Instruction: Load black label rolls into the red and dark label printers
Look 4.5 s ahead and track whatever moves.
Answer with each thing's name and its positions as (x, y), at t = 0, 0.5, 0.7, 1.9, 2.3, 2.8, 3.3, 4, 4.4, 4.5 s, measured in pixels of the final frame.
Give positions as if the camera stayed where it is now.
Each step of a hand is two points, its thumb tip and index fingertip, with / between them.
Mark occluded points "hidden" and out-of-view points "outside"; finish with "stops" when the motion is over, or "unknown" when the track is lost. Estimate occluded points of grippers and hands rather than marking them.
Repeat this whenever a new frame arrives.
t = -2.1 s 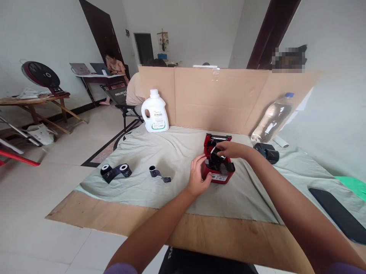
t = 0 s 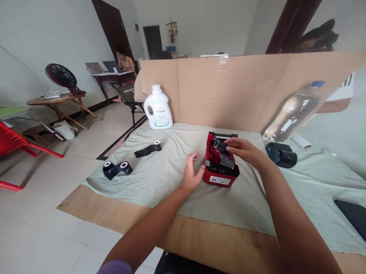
thin black label roll: (221, 148) (217, 158) hidden hidden hidden hidden hidden hidden hidden hidden
left hand: (203, 165)/(199, 153) (219, 173)/(223, 165) (219, 174)/(222, 166) (211, 164)/(213, 157) (209, 164)/(211, 158) (209, 163)/(211, 160) (208, 158)/(209, 160) (209, 160)/(210, 145) (192, 148)/(189, 137) (178, 148)/(175, 138)
right hand: (223, 149)/(222, 146) (222, 155)/(217, 153) (225, 154)/(224, 159) (232, 162)/(232, 147) (237, 159)/(232, 147) stops

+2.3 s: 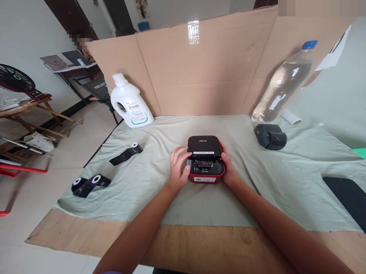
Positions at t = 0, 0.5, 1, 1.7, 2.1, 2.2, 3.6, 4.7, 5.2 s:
red and black label printer: (205, 159) (205, 160) (205, 160) (205, 158) (205, 160) (205, 160) (205, 159) (205, 157) (136, 131)
black label roll with long tail: (131, 151) (131, 151) (131, 151) (131, 151) (131, 151) (131, 151) (121, 179) (117, 184) (117, 184)
left hand: (188, 166)/(192, 156) (188, 165)/(192, 158) (189, 157)/(191, 159) (191, 159)/(192, 139) (171, 147)/(167, 134) (157, 148)/(153, 137) (127, 176)/(120, 180) (192, 157)/(196, 155) (122, 125)/(124, 128)
right hand: (220, 153)/(216, 139) (219, 156)/(217, 139) (218, 157)/(216, 139) (218, 156)/(215, 140) (219, 155)/(216, 141) (219, 155)/(216, 141) (218, 154)/(215, 142) (210, 181)/(212, 154) unknown

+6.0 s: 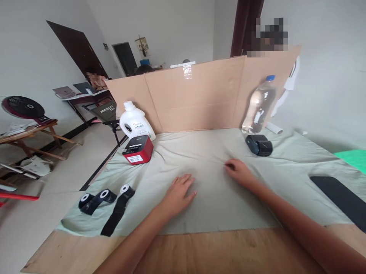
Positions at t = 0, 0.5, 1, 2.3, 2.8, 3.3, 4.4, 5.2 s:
small dark label printer: (259, 145) (258, 145) (217, 159) (205, 168) stops
right hand: (227, 167)/(224, 166) (250, 147)/(265, 135) (212, 165)/(226, 145) unknown

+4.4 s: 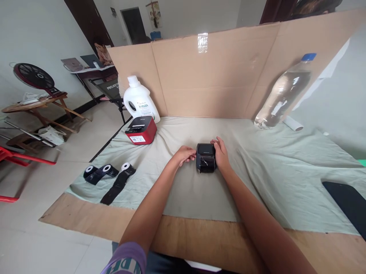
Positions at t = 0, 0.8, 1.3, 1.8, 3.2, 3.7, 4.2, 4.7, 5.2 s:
black label roll with long tail: (124, 174) (124, 174) (124, 174) (124, 174) (124, 174) (124, 174) (124, 174) (125, 171) (177, 142)
black label roll with curled tail: hidden hidden hidden hidden hidden (205, 137) (143, 156) stops
left hand: (197, 154)/(195, 155) (197, 153)/(195, 155) (198, 153)/(196, 155) (200, 147)/(200, 145) (198, 151)/(200, 148) (198, 151)/(200, 147) (198, 151)/(199, 146) (197, 151)/(199, 146) (198, 151)/(200, 155)
right hand: (215, 143)/(215, 137) (215, 143)/(215, 137) (215, 143)/(215, 137) (217, 142)/(216, 137) (208, 151)/(209, 149) (204, 135)/(204, 132) (138, 154)/(139, 151) (126, 169)/(124, 169) (184, 145)/(181, 139)

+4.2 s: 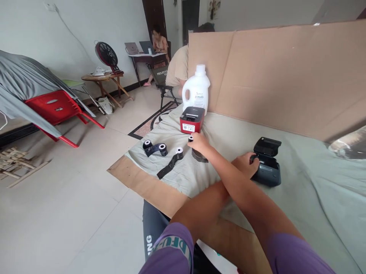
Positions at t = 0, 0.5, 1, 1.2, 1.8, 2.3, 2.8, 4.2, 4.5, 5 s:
small dark label printer: (266, 164) (266, 165) (271, 171) (277, 171) (283, 170) (278, 168) (282, 167) (276, 168) (274, 167) (281, 171)
black label roll with long tail: (176, 157) (178, 155) (249, 144) (271, 153) (261, 161) (265, 163) (269, 164) hidden hidden hidden
left hand: (258, 159)/(256, 155) (257, 159)/(258, 155) (257, 160)/(255, 164) (257, 162)/(257, 161) (258, 167)/(266, 161) (261, 169)/(269, 168) (260, 171)/(270, 169) (251, 164)/(263, 162) (248, 164)/(260, 163) (256, 170)/(262, 165)
right hand: (190, 143)/(190, 140) (181, 154)/(178, 153) (260, 150)/(254, 142) (283, 149)/(277, 136) (265, 159)/(259, 155) (262, 161)/(271, 155) (281, 150)/(282, 140) (272, 163)/(266, 157) (271, 164)/(265, 157) (281, 170)/(281, 158)

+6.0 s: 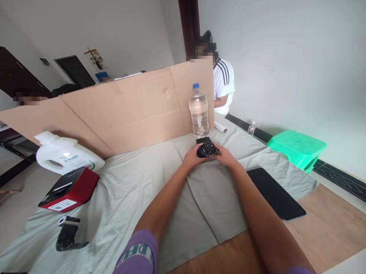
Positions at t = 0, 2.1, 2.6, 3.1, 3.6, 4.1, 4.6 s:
red and black label printer: (70, 190) (142, 195) (140, 195) (141, 194) (141, 193) (140, 191) (138, 192)
small dark label printer: (206, 148) (198, 150) stops
left hand: (208, 159)/(203, 144) (131, 223)/(125, 200) (132, 222)/(123, 202) (131, 225)/(123, 205) (132, 225)/(127, 205) (129, 224)/(126, 202) (114, 201)/(123, 194)

